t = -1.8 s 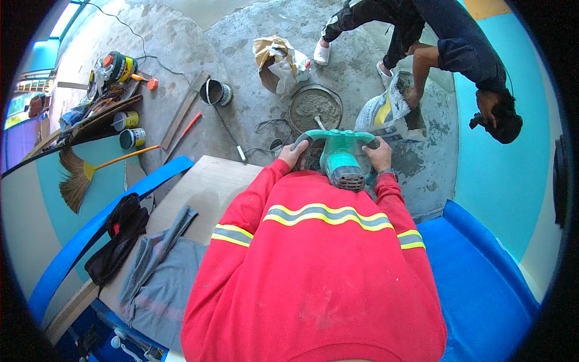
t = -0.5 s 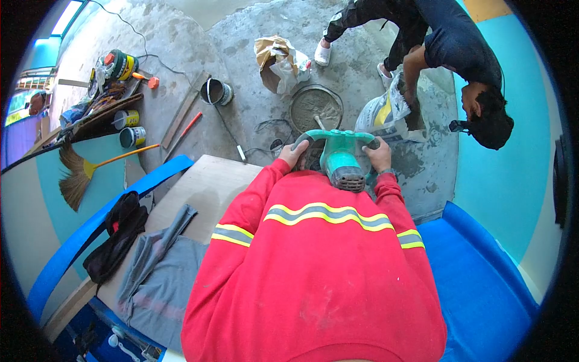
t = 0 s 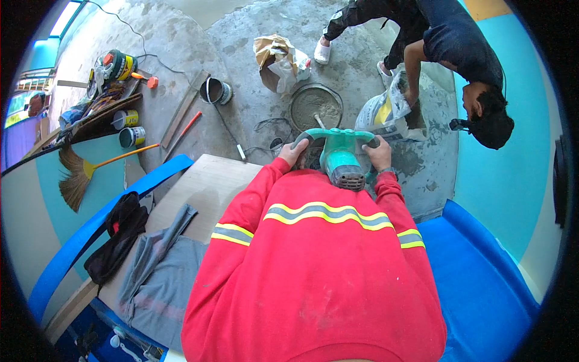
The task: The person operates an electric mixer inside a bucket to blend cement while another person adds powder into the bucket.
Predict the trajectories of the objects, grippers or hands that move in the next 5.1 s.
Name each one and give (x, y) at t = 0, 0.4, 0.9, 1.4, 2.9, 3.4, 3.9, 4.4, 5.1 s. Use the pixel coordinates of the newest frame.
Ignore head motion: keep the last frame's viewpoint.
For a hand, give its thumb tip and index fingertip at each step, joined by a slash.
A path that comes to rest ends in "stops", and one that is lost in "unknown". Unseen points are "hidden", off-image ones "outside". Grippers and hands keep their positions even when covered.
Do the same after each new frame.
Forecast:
green electric cement mixer: (340, 156) (340, 155) (341, 156) (338, 156) (327, 154) (329, 154) (332, 154) (334, 155) (325, 153)
left hand: (304, 139)/(304, 153) (304, 139)/(304, 152) (305, 139)/(304, 153) (302, 138)/(303, 152) (291, 136)/(292, 151) (292, 136)/(293, 151) (296, 136)/(297, 150) (298, 137)/(298, 152) (287, 140)/(289, 154)
right hand: (365, 146)/(370, 139) (364, 145)/(370, 139) (364, 145)/(370, 140) (363, 147)/(369, 140) (354, 146)/(360, 141) (355, 144)/(361, 138) (359, 145)/(366, 140) (359, 149)/(365, 143) (350, 143)/(357, 135)

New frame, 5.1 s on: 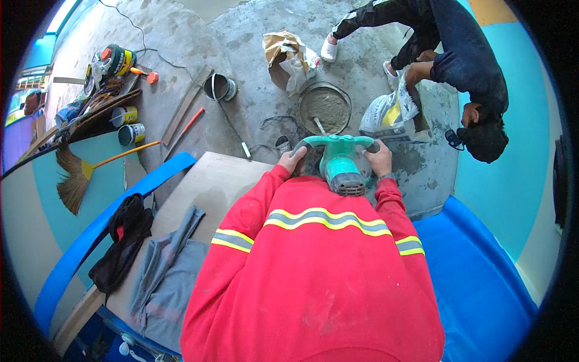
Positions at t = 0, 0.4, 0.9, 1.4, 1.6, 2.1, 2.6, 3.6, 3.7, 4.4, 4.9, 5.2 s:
green electric cement mixer: (340, 161) (342, 160) (349, 162) (353, 164) (351, 164) (347, 166) (346, 162) (350, 166) (349, 166) (331, 168) (332, 170) (347, 170)
left hand: (303, 147)/(304, 160) (300, 141)/(306, 157) (300, 96)/(307, 95) outside outside outside outside (320, 158)/(317, 162) (320, 159)/(317, 163) (300, 162)/(297, 165) (302, 164)/(298, 166) (318, 165)/(314, 169)
right hand: (365, 151)/(371, 144) (368, 152)/(372, 144) (376, 154)/(379, 146) (378, 159)/(383, 150) (376, 159)/(379, 151) (372, 155)/(374, 147) (371, 151)/(373, 140) (374, 159)/(377, 151) (373, 158)/(376, 150) (356, 155)/(362, 149) (359, 158)/(364, 151) (372, 160)/(376, 153)

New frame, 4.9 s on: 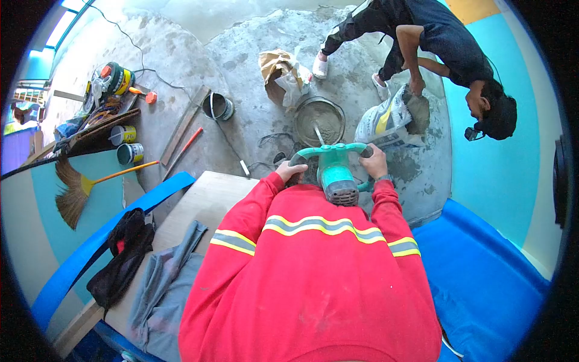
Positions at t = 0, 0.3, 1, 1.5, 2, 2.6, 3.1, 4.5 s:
green electric cement mixer: (336, 170) (350, 170) (376, 170) (368, 170) (370, 169) (376, 170) (375, 174) (374, 177)
left hand: (306, 166)/(302, 170) (322, 167)/(317, 171) (354, 169)/(348, 174) (346, 173)/(340, 177) (347, 172)/(341, 176) (352, 170)/(346, 174) (352, 175)/(347, 179) (349, 182)/(344, 185)
right hand: (361, 157)/(365, 149) (373, 158)/(376, 151) (393, 155)/(393, 147) (384, 154)/(384, 145) (386, 152)/(386, 143) (393, 155)/(395, 148) stops

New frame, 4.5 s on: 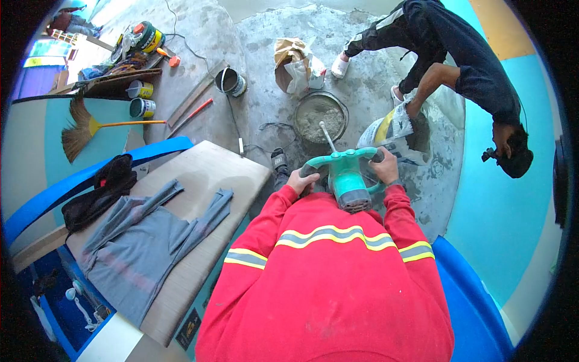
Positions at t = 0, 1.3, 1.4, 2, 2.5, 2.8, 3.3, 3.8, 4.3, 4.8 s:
right hand: (371, 161)/(374, 153) (375, 163)/(379, 154) (374, 162)/(377, 153) (367, 152)/(369, 144) (372, 153)/(375, 145) (373, 156)/(377, 148) (371, 156)/(373, 148) (366, 150)/(368, 141) (370, 151)/(373, 143) (373, 156)/(376, 148)

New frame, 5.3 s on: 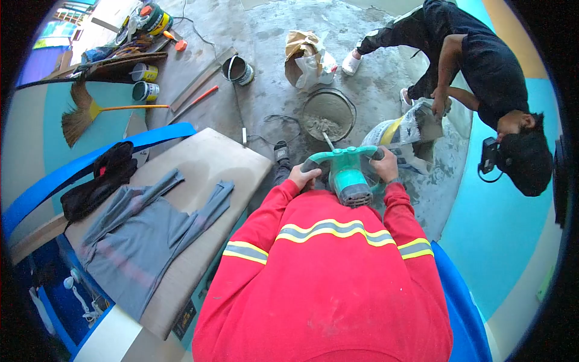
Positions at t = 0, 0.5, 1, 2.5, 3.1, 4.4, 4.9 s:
green electric cement mixer: (348, 174) (348, 170) (353, 175) (351, 170) (350, 172) (307, 159) (296, 164)
left hand: (320, 171)/(315, 175) (318, 167)/(314, 170) (324, 169)/(321, 171) (321, 168)/(317, 171) (321, 170)/(317, 173) (277, 147)/(274, 150) (272, 148)/(267, 150)
right hand: (372, 160)/(376, 152) (373, 156)/(377, 146) (378, 163)/(383, 154) (375, 157)/(380, 146) (375, 161)/(380, 150) (337, 149)/(344, 142) (327, 161)/(337, 156)

